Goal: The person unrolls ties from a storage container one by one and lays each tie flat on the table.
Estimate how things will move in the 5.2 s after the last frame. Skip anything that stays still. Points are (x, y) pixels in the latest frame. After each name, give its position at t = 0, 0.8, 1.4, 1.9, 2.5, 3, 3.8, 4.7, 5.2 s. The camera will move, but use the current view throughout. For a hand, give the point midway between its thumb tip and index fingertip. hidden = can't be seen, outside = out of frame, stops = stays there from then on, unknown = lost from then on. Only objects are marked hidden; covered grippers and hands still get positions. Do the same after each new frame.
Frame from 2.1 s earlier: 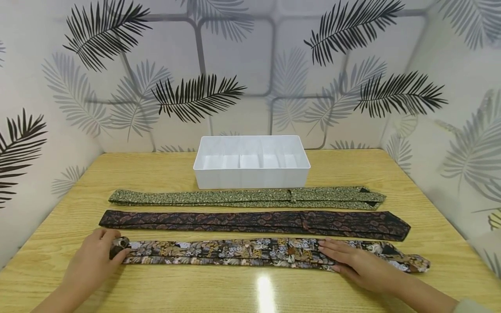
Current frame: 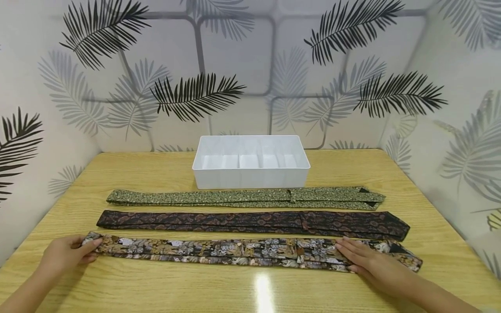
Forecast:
left hand: (111, 230) (114, 233) (112, 221) (115, 215) (112, 215) (108, 215) (112, 236) (105, 236) (112, 210)
right hand: (335, 248) (342, 250) (346, 237) (368, 222) (362, 222) (360, 224) (353, 246) (345, 246) (347, 223)

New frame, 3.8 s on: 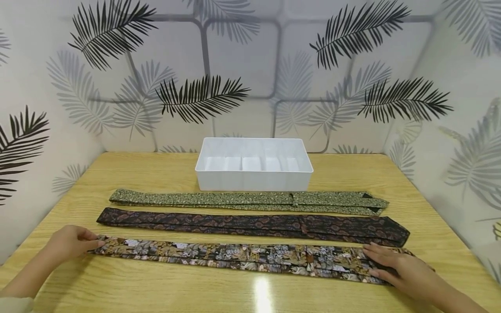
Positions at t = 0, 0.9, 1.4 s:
left hand: (115, 235) (108, 234) (115, 209)
right hand: (356, 252) (347, 251) (350, 228)

